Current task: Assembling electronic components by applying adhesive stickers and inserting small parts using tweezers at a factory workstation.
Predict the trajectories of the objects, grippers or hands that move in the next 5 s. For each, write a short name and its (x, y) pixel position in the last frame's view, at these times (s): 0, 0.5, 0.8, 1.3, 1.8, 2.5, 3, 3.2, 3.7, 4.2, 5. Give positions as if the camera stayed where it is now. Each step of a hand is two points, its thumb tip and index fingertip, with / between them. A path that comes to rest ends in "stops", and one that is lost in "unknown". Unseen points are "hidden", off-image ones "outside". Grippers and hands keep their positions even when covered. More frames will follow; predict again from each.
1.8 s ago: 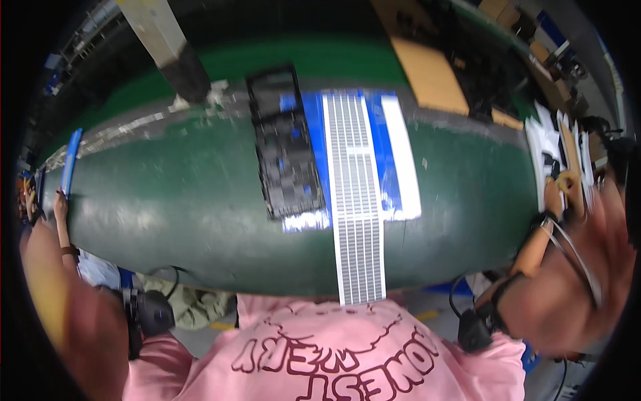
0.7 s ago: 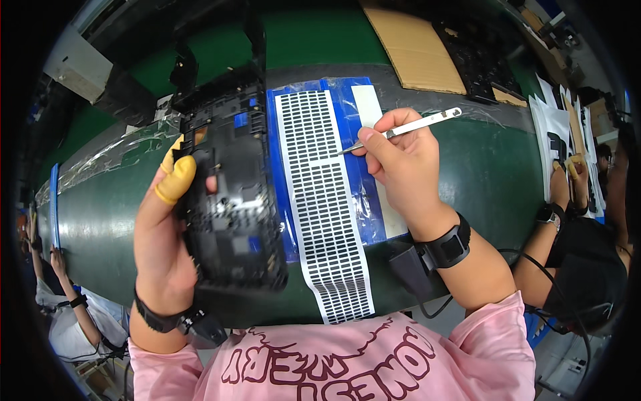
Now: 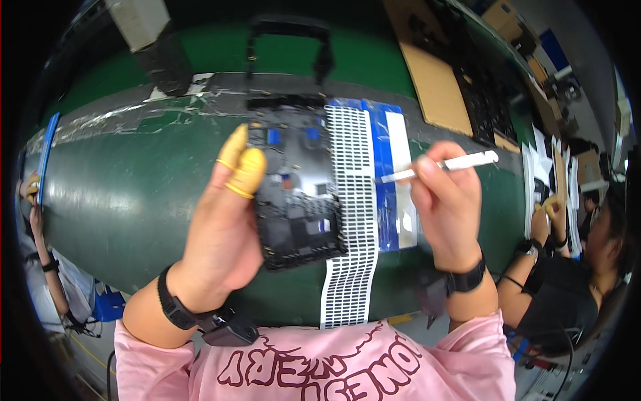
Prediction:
metal tweezers: (441, 165) (400, 231) (397, 233) (397, 229) (400, 228) (413, 160) (412, 159) (432, 166) (391, 214) stops
black plastic housing: (294, 160) (311, 173) (308, 173) (304, 170) (311, 168) (262, 138) (266, 141) (283, 160) (290, 191) stops
left hand: (256, 151)/(269, 122) (272, 174)/(289, 130) (271, 177)/(289, 130) (270, 176)/(286, 131) (312, 248)/(279, 134) (205, 125)/(231, 102) (222, 129)/(244, 107) (247, 139)/(276, 119) (255, 171)/(296, 142) stops
right hand: (419, 168)/(427, 158) (366, 235)/(379, 211) (365, 237)/(378, 213) (361, 235)/(370, 211) (366, 228)/(376, 208) (388, 158)/(394, 153) (388, 158)/(392, 153) (412, 163)/(417, 155) (365, 220)/(376, 196) (367, 216)/(378, 194) (361, 217)/(370, 193)

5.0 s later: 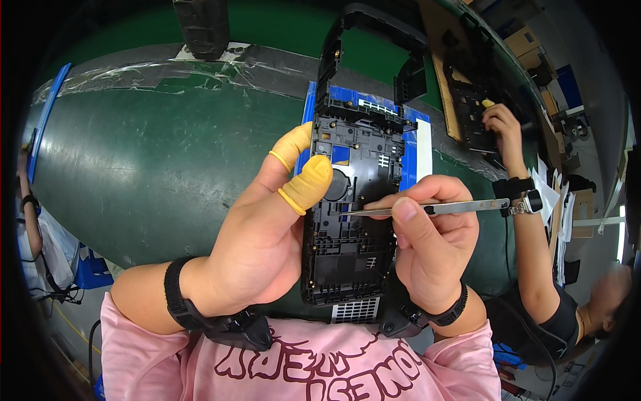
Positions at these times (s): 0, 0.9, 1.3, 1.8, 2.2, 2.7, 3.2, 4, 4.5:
metal tweezers: (431, 210) (510, 250) (494, 252) (451, 159) (438, 164) (440, 168) (421, 217) (421, 225) (426, 223)
black plastic housing: (359, 172) (374, 29) (311, 2) stops
black plastic housing: hidden (490, 119) (498, 130) (459, 71) (316, 140) (347, 141) (353, 155) (348, 158) (354, 157)
left hand: (320, 148)/(344, 131) (374, 8)/outside (460, 89)/(441, 76) outside (275, 108)/(294, 90) (307, 115)/(321, 106) (319, 122)/(350, 110) (320, 124)/(348, 112) (361, 176)/(344, 116)
right hand: (402, 211)/(414, 191) (515, 246)/(513, 235) (482, 251)/(486, 235) (426, 154)/(423, 151) (415, 161)/(419, 156) (427, 164)/(431, 158) (398, 223)/(408, 201) (398, 232)/(405, 214) (400, 230)/(405, 214)

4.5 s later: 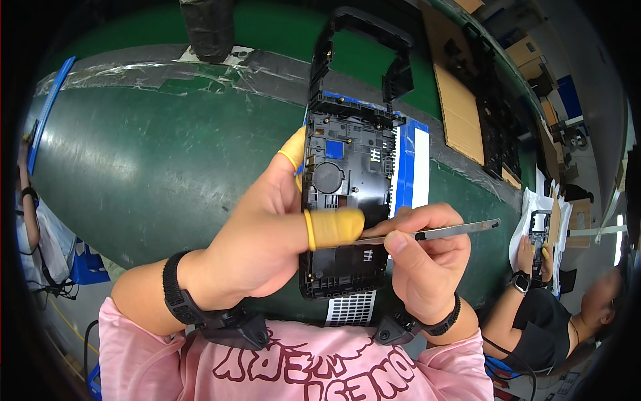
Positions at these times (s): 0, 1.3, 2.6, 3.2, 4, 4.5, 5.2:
metal tweezers: (421, 235) (437, 174) (422, 218) (437, 211) (497, 222) (490, 221) (428, 173)
black plastic housing: (352, 170) (287, 120) hidden (358, 188) (380, 25) (302, 19) (302, 19)
black plastic housing: (498, 143) (498, 143) (498, 143) (498, 143) (498, 143) (491, 145) (369, 197)
left hand: (358, 189)/(344, 126) (254, 83)/(304, 85) unknown
right hand: (394, 241)/(400, 225) (423, 168)/(426, 161) (399, 223)/(403, 205) (435, 211)/(436, 196) (495, 217)/(496, 207) (486, 216)/(485, 207) (407, 169)/(409, 164)

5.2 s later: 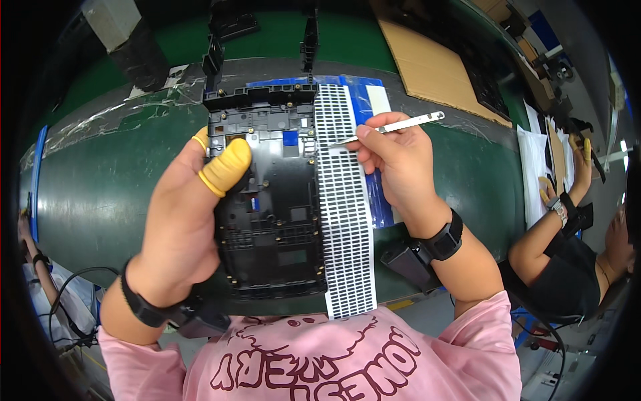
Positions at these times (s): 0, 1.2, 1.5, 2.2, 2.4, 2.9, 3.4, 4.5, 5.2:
metal tweezers: (389, 128) (361, 193) (355, 198) (361, 197) (362, 185) (389, 124) (387, 126) (357, 180) (356, 179)
black plastic housing: (268, 165) (259, 158) (249, 159) (269, 156) (271, 150) (215, 124) (230, 125) (265, 167) (268, 168)
left hand: (240, 132)/(260, 125) (232, 138)/(272, 134) (223, 133)/(276, 130) (269, 208)/(271, 131) (268, 224)/(267, 125) (173, 111)/(210, 88) (181, 111)/(230, 97) (219, 140)/(274, 125) (221, 143)/(274, 127)
right hand: (362, 131)/(365, 125) (333, 208)/(346, 182) (332, 208)/(345, 182) (333, 209)/(344, 185) (345, 186)/(359, 165) (364, 124)/(371, 119) (362, 126)/(369, 120) (337, 187)/(350, 166) (336, 186)/(348, 166)

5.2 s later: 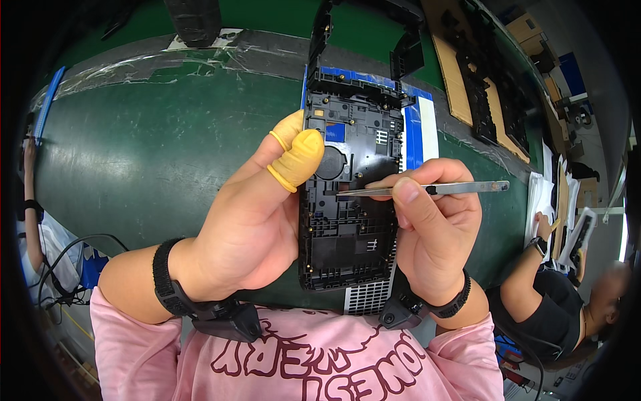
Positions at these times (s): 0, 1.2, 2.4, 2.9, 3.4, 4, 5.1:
metal tweezers: (425, 189) (424, 187) (421, 186) (454, 180) (509, 183) (472, 190) (459, 155)
black plastic housing: (355, 160) hidden (351, 162) (350, 160) (365, 7) hidden outside
black plastic housing: (479, 105) (479, 105) (479, 105) (479, 105) (479, 105) (455, 45) (350, 121)
right hand: (405, 192)/(418, 175) (407, 191)/(419, 174) (401, 187)/(413, 172) (467, 172)/(460, 169) (499, 169)/(499, 161) (460, 184)/(456, 167) (435, 151)/(439, 143)

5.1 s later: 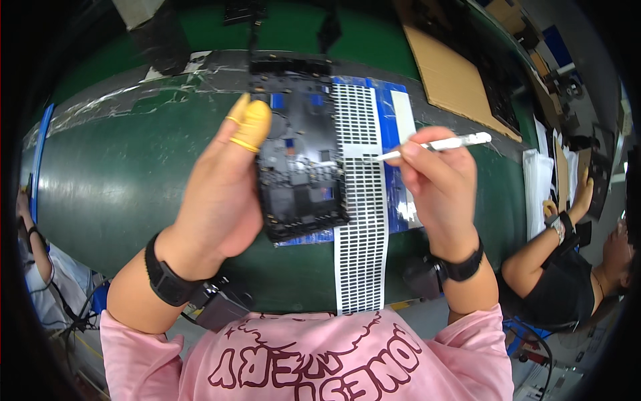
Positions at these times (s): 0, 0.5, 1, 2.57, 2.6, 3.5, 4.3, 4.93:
metal tweezers: (433, 146) (417, 192) (405, 204) (414, 145) (414, 144) (406, 194) stops
black plastic housing: (298, 135) (346, 143) (329, 159) (268, 112) (270, 114) (335, 175) stops
left hand: (262, 101)/(292, 92) (305, 115)/(339, 108) (290, 129)/(330, 117) (209, 80)/(254, 73) (213, 82)/(261, 74) (303, 148)/(337, 134) (300, 147)/(332, 134) (296, 147)/(333, 136)
right hand: (408, 146)/(411, 137) (391, 199)/(395, 181) (382, 210)/(384, 194) (392, 144)/(393, 134) (393, 143)/(394, 133) (388, 201)/(393, 178) stops

